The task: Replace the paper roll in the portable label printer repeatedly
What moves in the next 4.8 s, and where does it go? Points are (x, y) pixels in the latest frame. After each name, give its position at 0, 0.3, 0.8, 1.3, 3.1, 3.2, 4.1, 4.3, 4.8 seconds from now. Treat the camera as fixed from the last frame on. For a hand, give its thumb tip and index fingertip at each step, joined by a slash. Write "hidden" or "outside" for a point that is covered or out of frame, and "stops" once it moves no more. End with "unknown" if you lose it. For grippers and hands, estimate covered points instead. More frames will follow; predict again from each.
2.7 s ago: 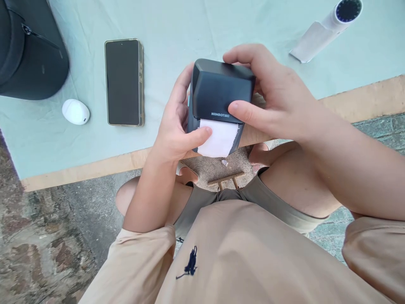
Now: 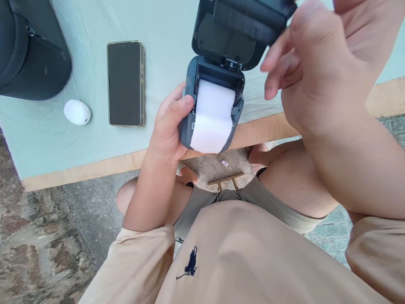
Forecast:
thick white paper roll with small core: (215, 103) (218, 102) (225, 100) (315, 57) hidden hidden hidden hidden (280, 73)
thin white paper roll with wide black core: (330, 31) (330, 31) (330, 31) hidden hidden (244, 91) (219, 93) (220, 96) (209, 101)
left hand: (190, 86)/(209, 84) (192, 86)/(213, 86) (194, 88)/(215, 90) (193, 86)/(216, 85) (192, 86)/(210, 83) (191, 88)/(206, 86) (199, 87)/(211, 93) (196, 87)/(211, 94) (204, 115)/(197, 71)
right hand: (295, 11)/(280, 3) (233, 88)/(231, 80) (231, 110)/(219, 76) (268, 85)/(268, 51) unknown

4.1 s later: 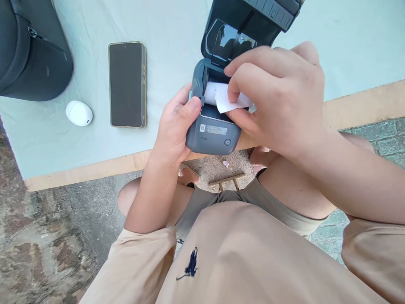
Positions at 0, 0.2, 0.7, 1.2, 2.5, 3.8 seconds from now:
thin white paper roll with wide black core: (223, 95) (224, 99) (213, 105) (221, 110) (214, 140) (215, 140)
left hand: (202, 89)/(214, 95) (199, 90)/(214, 96) (207, 117)/(199, 73) (211, 133)/(195, 66) (197, 106)/(209, 88) (196, 99)/(207, 91)
right hand: (233, 91)/(242, 97) (238, 90)/(245, 98) (212, 147)/(221, 131) (255, 82)/(247, 50) (222, 124)/(215, 92) (220, 114)/(209, 98)

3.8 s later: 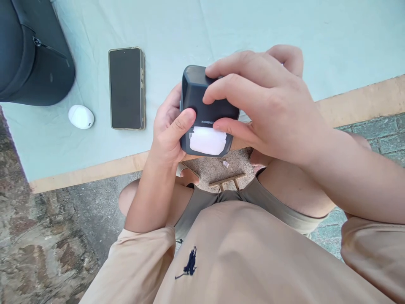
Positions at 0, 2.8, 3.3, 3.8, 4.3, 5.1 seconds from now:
dark portable label printer: (209, 110) (215, 101) (212, 102) (213, 105) (210, 107) (206, 107)
thick white paper roll with small core: (275, 78) (275, 78) (275, 78) (298, 25) (256, 61) (204, 105)
thin white paper roll with wide black core: (208, 140) hidden (337, 21) stops
left hand: (189, 101)/(201, 93) (192, 90)/(207, 76) (189, 92)/(207, 77) (189, 93)/(206, 80) (186, 91)/(205, 79) (182, 102)/(200, 89)

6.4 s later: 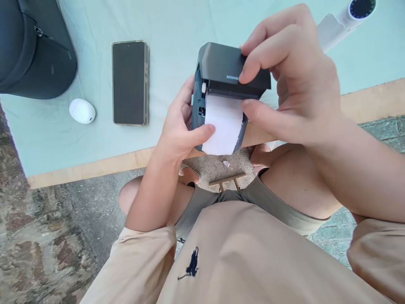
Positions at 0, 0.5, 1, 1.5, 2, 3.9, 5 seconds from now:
thick white paper roll with small core: (223, 117) (222, 133) (223, 135) (222, 136) (221, 137) (349, 26) (299, 76)
left hand: (213, 128)/(211, 87) (214, 135)/(211, 91) (203, 109)/(210, 79) (199, 99)/(212, 78) (184, 74)/(215, 73) (201, 87)/(215, 71) (213, 90)/(220, 68)
right hand: (245, 105)/(235, 87) (237, 118)/(225, 110) (229, 115)/(222, 69) (226, 118)/(224, 66) (233, 103)/(226, 77) (310, 41)/(287, 43) (353, 38)/outside

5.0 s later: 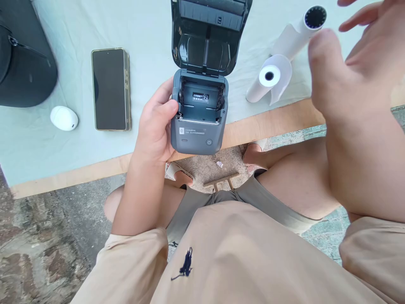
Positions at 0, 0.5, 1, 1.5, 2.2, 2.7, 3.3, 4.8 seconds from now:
dark portable label printer: (199, 106) (199, 106) (196, 108) (196, 109) (195, 106) (198, 104) (193, 113) (196, 105)
thin white paper roll with wide black core: (301, 34) (324, 10) (218, 98) (195, 95) (191, 113) (198, 119) (193, 141) (193, 107)
left hand: (182, 99)/(191, 77) (178, 101)/(190, 78) (171, 95)/(186, 84) (177, 110)/(183, 80) (190, 133)/(183, 80) (192, 135)/(184, 80) (182, 123)/(187, 89) (163, 90)/(179, 75)
right hand: (305, 49)/outside outside (224, 95)/(215, 92) (193, 85)/(213, 95) (188, 123)/(193, 120) (218, 78)/(201, 52) (190, 119)/(189, 103) unknown

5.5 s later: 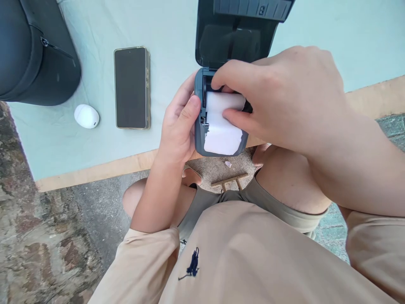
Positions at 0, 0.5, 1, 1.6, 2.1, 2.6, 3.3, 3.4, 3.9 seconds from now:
thick white paper roll with small core: (294, 78) (294, 78) (294, 78) (294, 78) (305, 62) (316, 39) (216, 97) (217, 98) (218, 110)
thin white paper roll with wide black core: (224, 106) (289, 61) (361, 11) (351, 25) stops
left hand: (196, 87)/(214, 78) (195, 88)/(213, 75) (200, 82)/(218, 74) (199, 80)/(218, 71) (198, 82)/(218, 74) (199, 86)/(214, 73) (203, 106)/(209, 79) (203, 104)/(211, 79) (214, 115)/(210, 80)

